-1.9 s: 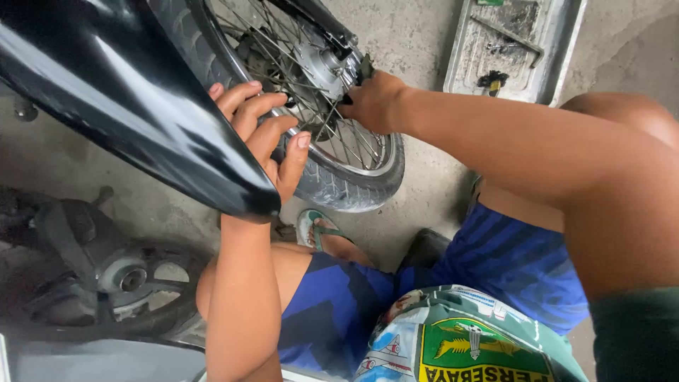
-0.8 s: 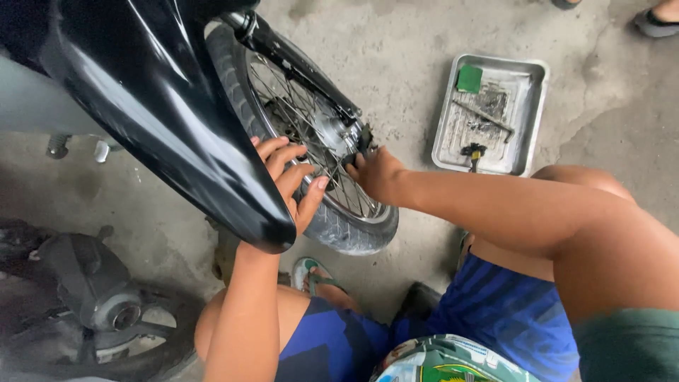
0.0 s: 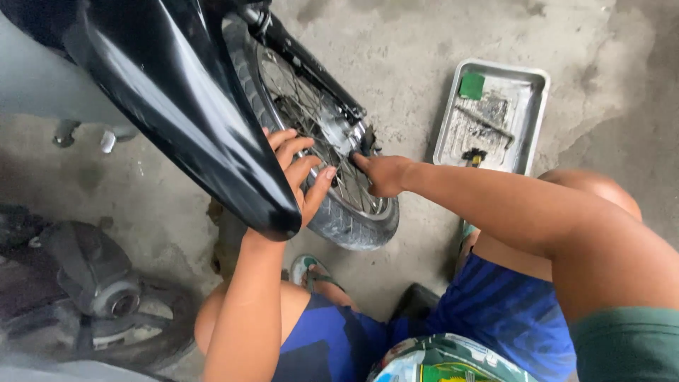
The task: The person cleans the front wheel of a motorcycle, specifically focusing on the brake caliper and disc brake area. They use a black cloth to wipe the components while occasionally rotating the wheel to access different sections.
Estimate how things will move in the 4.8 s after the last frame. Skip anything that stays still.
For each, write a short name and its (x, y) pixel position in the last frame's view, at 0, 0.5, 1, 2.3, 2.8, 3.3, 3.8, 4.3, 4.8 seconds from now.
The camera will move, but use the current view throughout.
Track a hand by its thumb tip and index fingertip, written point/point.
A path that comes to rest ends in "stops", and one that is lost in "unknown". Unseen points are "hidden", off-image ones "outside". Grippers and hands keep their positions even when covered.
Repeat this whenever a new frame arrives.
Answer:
black cloth: (363, 146) (363, 146) (360, 146) (361, 148) (367, 131) (363, 146) (355, 146) (318, 99) (325, 138)
right hand: (372, 190)/(359, 154) (370, 178)/(359, 149) (367, 169)/(352, 135) (364, 156)/(358, 136) (363, 162)/(353, 141) (378, 163)/(352, 132) (357, 154)/(359, 152) (321, 117)/(321, 96) (298, 100)/(299, 91)

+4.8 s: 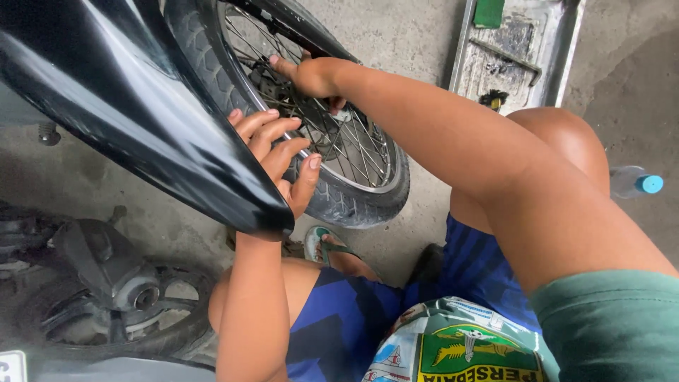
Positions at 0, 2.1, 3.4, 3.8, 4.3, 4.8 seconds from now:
black cloth: (314, 108) (452, 18) (295, 88) (305, 80) (324, 96) (227, 83)
spoked motorcycle front wheel: (299, 102) (337, 46) (344, 20) stops
left hand: (315, 154)/(308, 147) outside (243, 57)/(255, 50) (280, 80)/(250, 52) (325, 112)/(262, 37) (199, 68)/(176, 52)

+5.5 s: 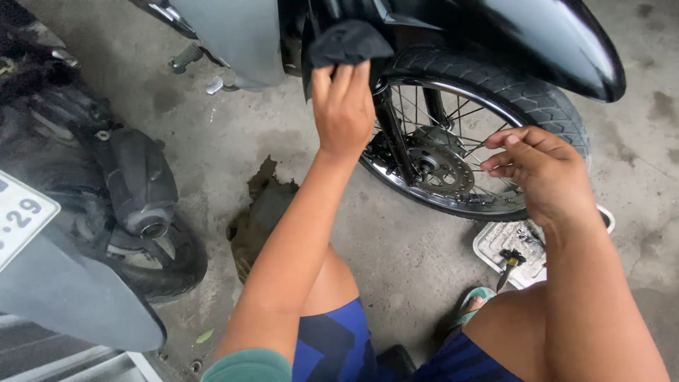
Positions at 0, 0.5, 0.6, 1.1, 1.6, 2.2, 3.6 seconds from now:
black cloth: (348, 45) (322, 7) (309, 7) (361, 82) (357, 113) (332, 82) (349, 124)
left hand: (362, 66)/(366, 45) (369, 26)/(368, 1) (366, 14)/outside (370, 99)/(374, 91) (361, 128)/(361, 145) (345, 88)/(344, 85) (339, 113)/(336, 110)
right hand: (506, 139)/(497, 143) (502, 132)/(484, 139) (505, 132)/(486, 141) (508, 134)/(489, 145) (476, 158)/(471, 157) (498, 146)/(527, 118) (504, 122)/(526, 67)

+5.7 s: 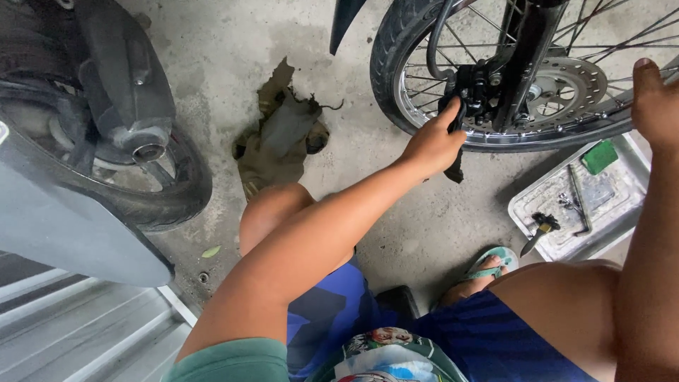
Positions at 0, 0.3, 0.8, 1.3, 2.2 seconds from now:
left hand: (459, 132)/(458, 96) (469, 129)/(453, 95) (475, 121)/(458, 93) (473, 131)/(456, 97) (483, 129)/(459, 96)

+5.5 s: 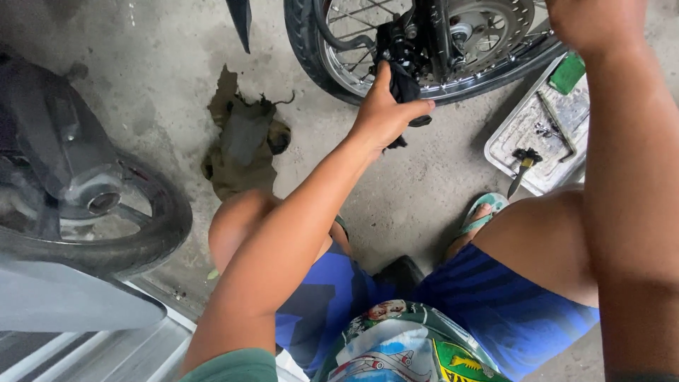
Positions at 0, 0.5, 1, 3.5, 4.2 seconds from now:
black cloth: (403, 95) (342, 102) (334, 117) (386, 84) (399, 80)
left hand: (432, 102)/(381, 60) (356, 113)/(384, 63) (369, 124)/(385, 61) (384, 106)/(382, 71) (417, 117)/(401, 79)

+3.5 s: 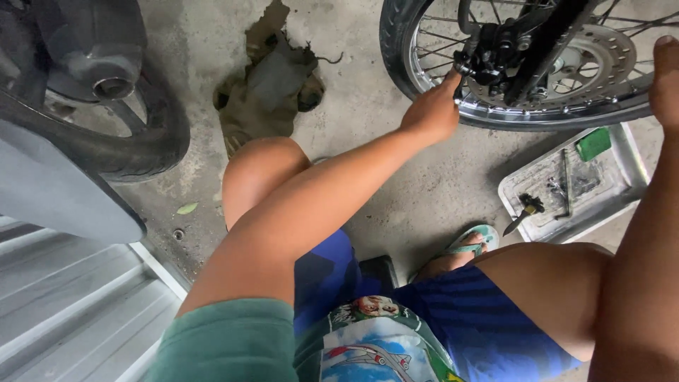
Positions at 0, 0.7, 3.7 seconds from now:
black cloth: (459, 85) (491, 86) (493, 97)
left hand: (448, 106)/(459, 69) (493, 130)/(491, 86) (521, 124)/(478, 63)
right hand: (673, 61)/(658, 42) outside (675, 29)/outside

